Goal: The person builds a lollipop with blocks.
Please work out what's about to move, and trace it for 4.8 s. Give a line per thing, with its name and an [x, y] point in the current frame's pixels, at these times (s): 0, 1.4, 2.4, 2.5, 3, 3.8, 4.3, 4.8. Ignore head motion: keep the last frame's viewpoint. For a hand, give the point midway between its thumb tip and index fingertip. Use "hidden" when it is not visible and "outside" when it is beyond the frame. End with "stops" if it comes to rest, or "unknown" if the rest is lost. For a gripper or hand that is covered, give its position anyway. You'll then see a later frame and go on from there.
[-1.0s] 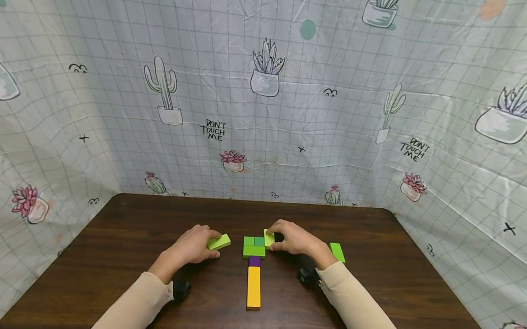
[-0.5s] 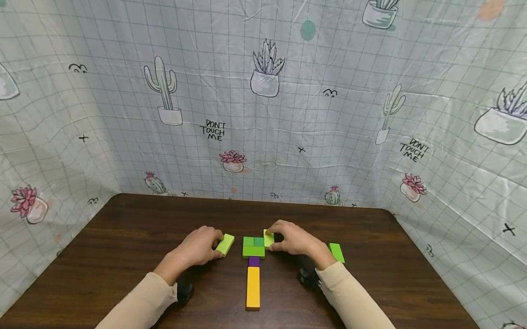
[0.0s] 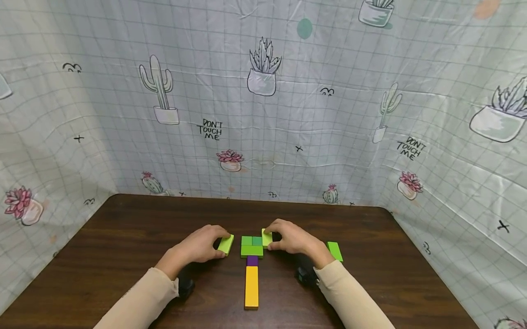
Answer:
light lime rectangular block: [226, 244] [236, 238] stops
small green square block: hidden hidden hidden hidden [305, 237] [303, 237] [301, 238] [293, 232]
left hand: [231, 244] [242, 236] stops
right hand: [268, 239] [267, 239] [277, 229] [282, 228] [299, 237] [301, 236] [299, 236] [292, 231]

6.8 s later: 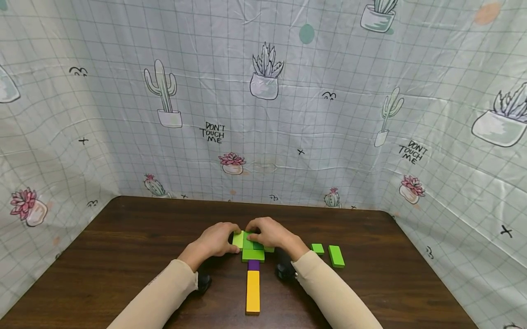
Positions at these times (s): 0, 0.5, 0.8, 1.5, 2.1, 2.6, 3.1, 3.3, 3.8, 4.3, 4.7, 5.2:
small green square block: [318, 249] [318, 249] [318, 249] [318, 249] [318, 249] [317, 248] [316, 248] [317, 247] [316, 247] [315, 246] [316, 246] [308, 243]
right hand: [249, 234] [250, 232] [261, 229] [286, 232] [306, 242] [314, 246] [313, 246] [312, 245] [312, 245] [313, 245] [314, 245] [307, 242]

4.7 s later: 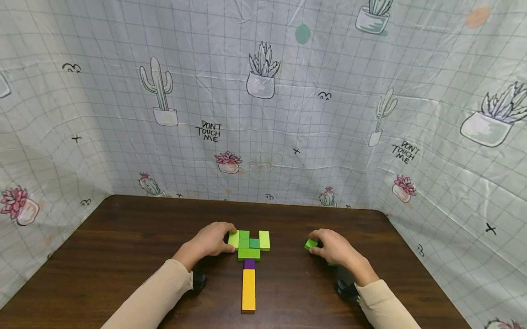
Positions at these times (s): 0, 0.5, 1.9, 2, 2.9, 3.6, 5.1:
small green square block: [311, 244] [303, 242] [255, 231] stops
right hand: [309, 243] [302, 240] [255, 229] [255, 230] [254, 232] [265, 233] [295, 241]

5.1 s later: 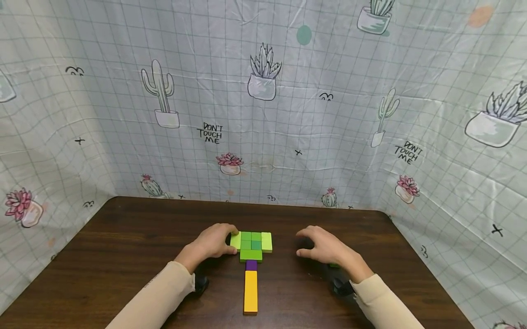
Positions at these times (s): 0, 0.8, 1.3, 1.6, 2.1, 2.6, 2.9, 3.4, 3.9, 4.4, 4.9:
green rectangular block: hidden [333, 254] [333, 254] [333, 255] [329, 252] [318, 246] [310, 243] [288, 231] [272, 226] [256, 226] [252, 228]
right hand: [297, 243] [323, 251] [325, 251] [329, 252] [327, 250] [316, 244] [307, 239] [289, 228] [272, 222] [257, 223] [252, 225]

